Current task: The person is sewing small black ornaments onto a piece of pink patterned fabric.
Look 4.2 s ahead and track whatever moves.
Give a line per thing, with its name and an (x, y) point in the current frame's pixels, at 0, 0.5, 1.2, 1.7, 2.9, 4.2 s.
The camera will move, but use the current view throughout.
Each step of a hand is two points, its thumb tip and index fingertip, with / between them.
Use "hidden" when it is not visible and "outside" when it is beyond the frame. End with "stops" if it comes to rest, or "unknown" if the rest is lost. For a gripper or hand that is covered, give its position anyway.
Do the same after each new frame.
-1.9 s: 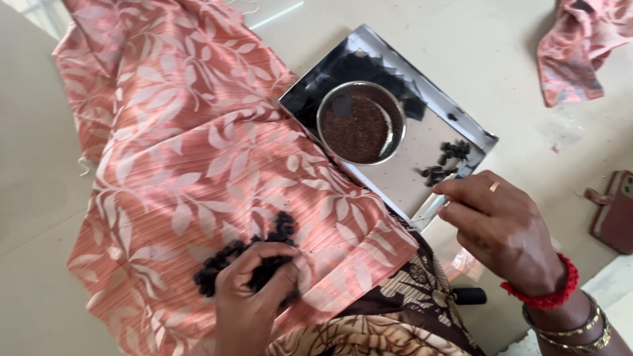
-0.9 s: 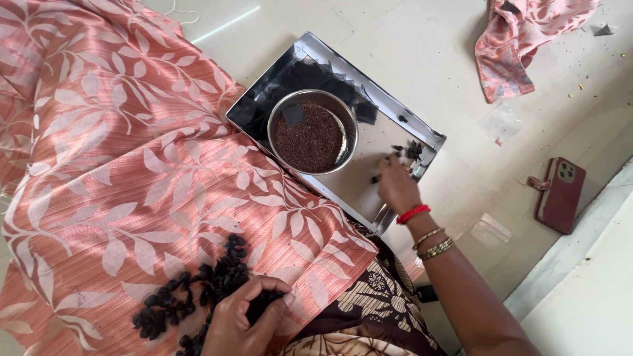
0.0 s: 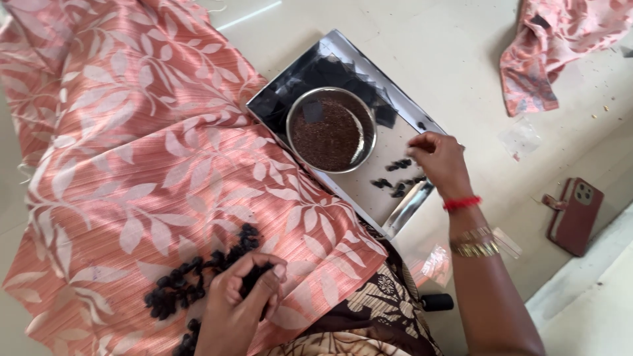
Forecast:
garland of black fabric buds: (220, 274) (212, 292) (216, 293) (223, 288) stops
small black fabric bud: (409, 151) (283, 265) (265, 264) (265, 277) (287, 279) (298, 282)
left hand: (277, 268)/(284, 273) (278, 273)/(281, 265) (267, 272)/(273, 263) (251, 283)/(252, 277) (278, 282)/(283, 283) (283, 285)/(290, 280)
right hand: (409, 152)/(407, 147) (297, 269)/(285, 262) (291, 279)/(271, 257) (289, 283)/(271, 266) (312, 235)/(300, 231) (297, 286)/(290, 285)

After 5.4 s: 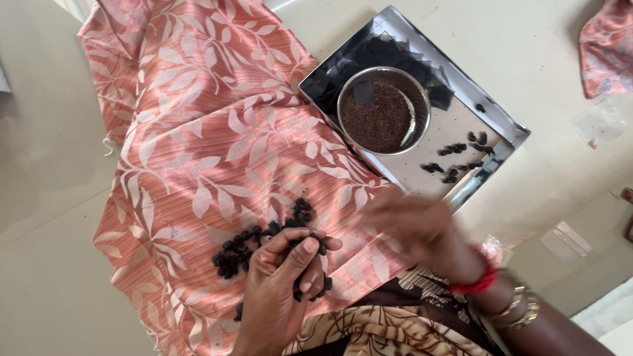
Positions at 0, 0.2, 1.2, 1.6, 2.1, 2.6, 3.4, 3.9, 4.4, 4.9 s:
garland of black fabric buds: (269, 242) (271, 243) (281, 241) (279, 242) (281, 245) (279, 242) (288, 238) (275, 235) (278, 241) (270, 241)
small black fabric bud: hidden hidden hidden hidden hidden (448, 163) (448, 163) (448, 163) (438, 164) (357, 219)
left hand: (307, 243)/(314, 239) (298, 244)/(308, 238) (302, 235)/(305, 233) (306, 243)/(311, 243) (307, 237)/(318, 226) (332, 266)/(333, 259) (284, 262)/(287, 256) (304, 251)/(304, 245) (337, 262)/(342, 255) (314, 230)/(322, 229)
right hand: (393, 236)/(364, 229) (459, 181)/(439, 186) (327, 253)/(296, 197) (372, 207)/(354, 193) (344, 263)/(304, 249) (400, 246)/(384, 241) (436, 267)/(438, 283) (477, 239)/(475, 236) (439, 169)/(438, 163) (380, 215)/(357, 209)

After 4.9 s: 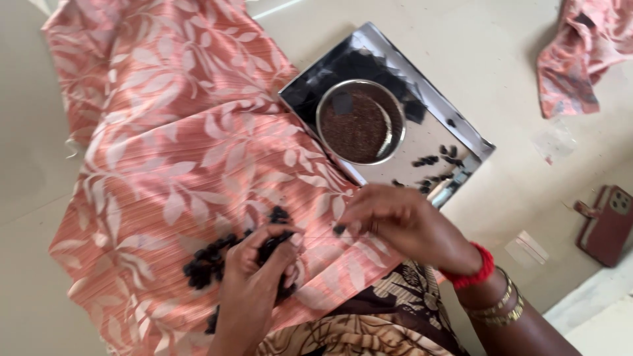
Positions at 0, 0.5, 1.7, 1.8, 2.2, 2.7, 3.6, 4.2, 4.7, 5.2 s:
small black fabric bud: (339, 229) (311, 252) (312, 254) (311, 253) (326, 262) (313, 238) (322, 258) (313, 247) hidden hidden
left hand: (294, 241)/(302, 239) (309, 253)/(315, 252) (303, 254)/(302, 256) (304, 259)/(306, 258) (305, 264)/(311, 256) (301, 246)/(305, 239) (298, 262)/(304, 254) (303, 255)/(304, 252) (290, 249)/(303, 235) (268, 257)/(278, 253)
right hand: (362, 225)/(339, 219) (328, 253)/(321, 233) (338, 239)/(331, 250) (339, 239)/(333, 252) (330, 248)/(315, 249) (340, 283)/(330, 290) (322, 267)/(307, 270) (360, 256)/(352, 254) (334, 269)/(295, 260) (451, 212)/(435, 213)

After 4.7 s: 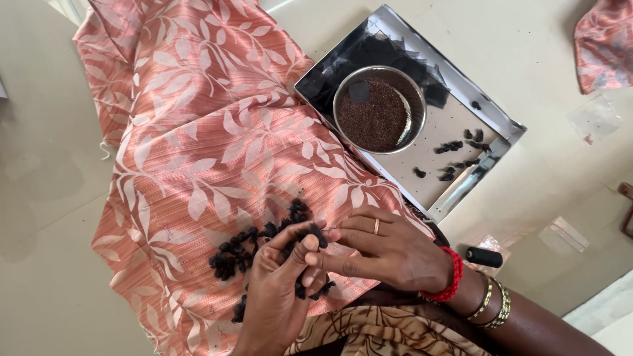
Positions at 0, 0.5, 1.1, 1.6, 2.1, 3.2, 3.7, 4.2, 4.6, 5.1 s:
left hand: (306, 239)/(318, 225) (285, 247)/(295, 243) (312, 245)/(311, 241) (297, 242)/(305, 235) (281, 248)/(290, 247) (315, 260)/(320, 258) (302, 245)/(312, 237) (314, 254)/(316, 250) (295, 251)/(303, 242) (291, 291)/(287, 277)
right hand: (350, 258)/(309, 249) (471, 199)/(453, 200) (378, 254)/(355, 245) (348, 250)/(302, 237) (443, 204)/(431, 203) (361, 220)/(341, 187) (337, 270)/(294, 258) (337, 266)/(300, 228) (352, 275)/(309, 269) (465, 203)/(460, 199)

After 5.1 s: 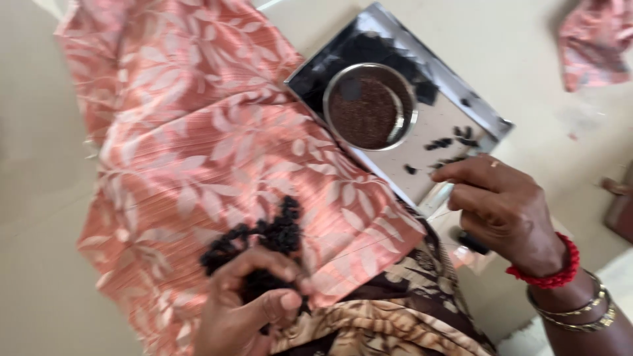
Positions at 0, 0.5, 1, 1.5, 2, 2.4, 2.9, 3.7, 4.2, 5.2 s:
garland of black fabric buds: (259, 245) (275, 228) (259, 235) (265, 235) (265, 238) (265, 242) (268, 241) (273, 242) (275, 239) (268, 238)
small black fabric bud: (409, 169) (409, 169) (406, 165) (326, 242) (305, 243) (298, 244) (288, 250) (293, 250) (297, 240) hidden
left hand: (290, 294)/(285, 279) (322, 266)/(319, 265) (320, 245)/(324, 248) (316, 246)/(320, 233) (301, 247)/(305, 238) (297, 248)/(299, 240) (277, 257)/(276, 251) (278, 255)/(280, 251) (285, 246)/(288, 236) (298, 260)/(313, 263)
right hand: (464, 206)/(459, 202) (501, 182)/(475, 175) (410, 169)/(408, 167) (338, 243)/(327, 228) (326, 247)/(312, 235) (319, 254)/(301, 237) (306, 273)/(289, 261) (323, 242)/(309, 243) (325, 284)/(316, 289) (357, 213)/(345, 222)

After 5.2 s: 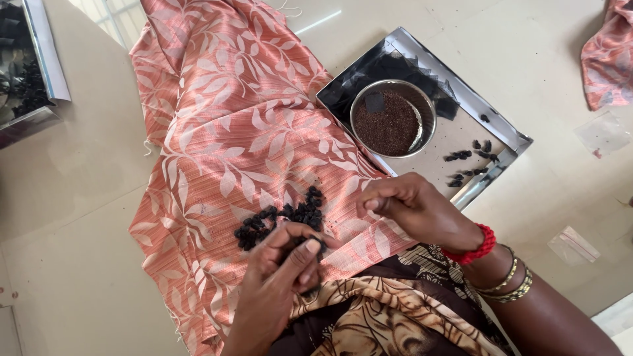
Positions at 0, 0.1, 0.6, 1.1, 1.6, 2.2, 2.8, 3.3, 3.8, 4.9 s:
small black fabric bud: hidden hidden hidden (325, 252) (332, 238) hidden hidden hidden hidden hidden
left hand: (312, 243)/(325, 247) (309, 240)/(319, 238) (309, 237)/(313, 233) (310, 249)/(319, 247) (318, 245)/(324, 242) (312, 234)/(324, 234) (317, 236)/(321, 233) (300, 240)/(308, 237) (307, 241)/(319, 238) (307, 242)/(314, 223)
right hand: (366, 206)/(355, 213) (372, 221)/(365, 232) (370, 253)/(357, 260) (361, 207)/(338, 205) (356, 264)/(322, 269) (358, 231)/(344, 233) (345, 239)/(304, 207) (378, 218)/(349, 217) (363, 219)/(335, 195) (334, 259)/(300, 250)

